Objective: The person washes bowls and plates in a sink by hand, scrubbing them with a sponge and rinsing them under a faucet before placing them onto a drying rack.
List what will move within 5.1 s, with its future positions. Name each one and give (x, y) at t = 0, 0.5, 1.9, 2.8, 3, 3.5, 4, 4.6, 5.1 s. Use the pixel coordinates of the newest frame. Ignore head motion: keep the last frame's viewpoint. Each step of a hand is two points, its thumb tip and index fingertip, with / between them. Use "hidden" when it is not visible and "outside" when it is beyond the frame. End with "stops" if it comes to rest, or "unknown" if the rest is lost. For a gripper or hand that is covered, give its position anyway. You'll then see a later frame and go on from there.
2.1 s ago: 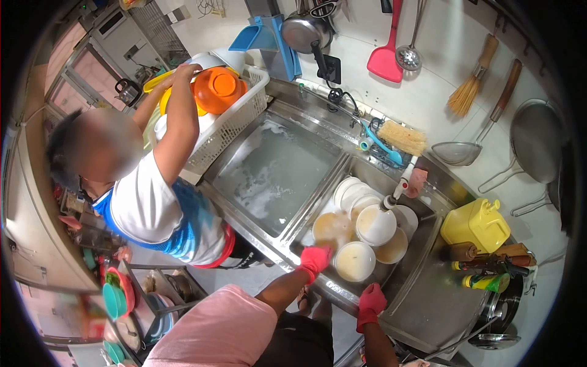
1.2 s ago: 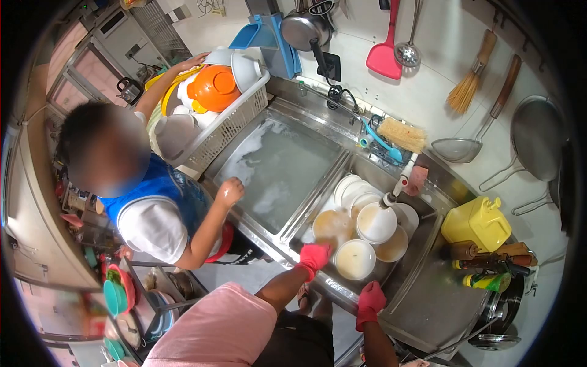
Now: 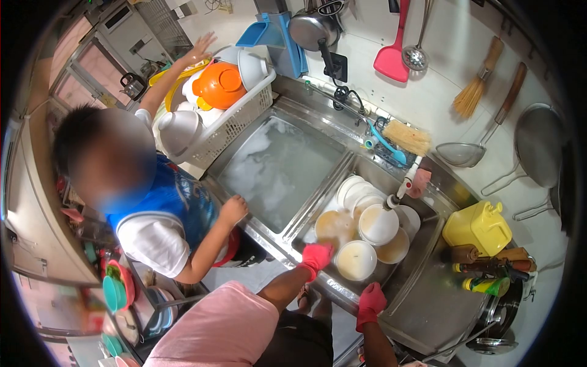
pink dishcloth: (420, 182) (420, 182) (420, 180) (361, 249) (361, 250) (378, 244) (369, 234) (384, 241) (395, 252)
left hand: (333, 248)/(327, 250) (334, 248)/(328, 250) (334, 245)/(331, 248) (361, 240)/(364, 243) (362, 237)/(363, 239) (371, 218)/(369, 225) (375, 228)/(378, 228) (365, 230)/(367, 230) (395, 243)/(396, 230)
right hand: (372, 285)/(372, 289) (373, 284)/(372, 288) (419, 178)/(426, 182) (357, 251)/(363, 236) (362, 253)/(372, 252) (391, 247)/(392, 244) (371, 245)/(370, 235) (409, 240)/(390, 236) (396, 252)/(392, 244)

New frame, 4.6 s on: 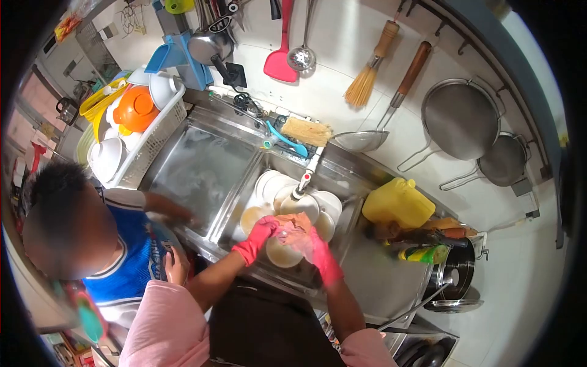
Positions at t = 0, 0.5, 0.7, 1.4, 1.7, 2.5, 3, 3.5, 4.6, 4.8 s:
pink dishcloth: (293, 230) (304, 238) (303, 236) (301, 241) (312, 233) (379, 200) (384, 201) (358, 206) (283, 238) (279, 233)
left hand: (276, 222)/(278, 221) (303, 230)/(303, 218) (284, 218)/(287, 215) (289, 233)/(302, 237) (297, 224)/(307, 229) (372, 173)/(386, 185) (378, 175)/(391, 184) (344, 184)/(361, 194) (276, 229)/(290, 231) (273, 225)/(282, 224)
right hand: (316, 226)/(299, 225) (308, 238)/(304, 231) (321, 234)/(317, 223) (322, 231)/(315, 226) (329, 229)/(327, 223) (409, 156)/(409, 161) (405, 157)/(406, 163) (403, 176)/(396, 177) (290, 220)/(293, 222) (276, 227)/(279, 229)

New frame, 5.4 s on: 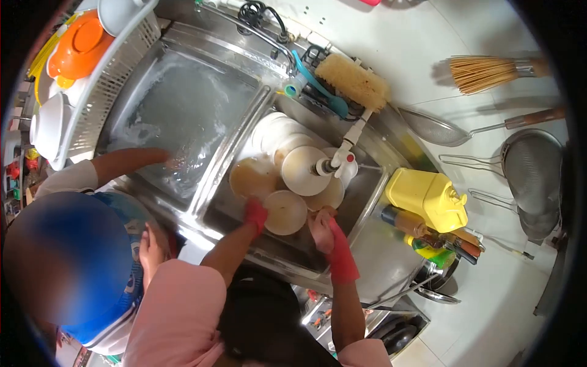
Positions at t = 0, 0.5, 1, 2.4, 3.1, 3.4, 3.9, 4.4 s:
pink dishcloth: (321, 229) (321, 233) (322, 239) (286, 189) (302, 205) (294, 192) (291, 217) (292, 214)
shallow white plate: (253, 178) (253, 178) (256, 184) (296, 204) (282, 216) (281, 229) (283, 205) (288, 193)
left hand: (266, 206)/(260, 202) (280, 209)/(280, 206) (241, 179)/(237, 178) (279, 187)/(282, 184) (272, 197)/(269, 193) (287, 202)/(286, 200) (268, 187)/(268, 186) (267, 194)/(265, 193)
right hand: (331, 221)/(323, 212) (337, 232)/(330, 222) (336, 237)/(333, 228) (274, 205)/(273, 201) (306, 199)/(302, 197) (291, 193)/(291, 189) (303, 209)/(302, 203) (299, 212)/(303, 204)

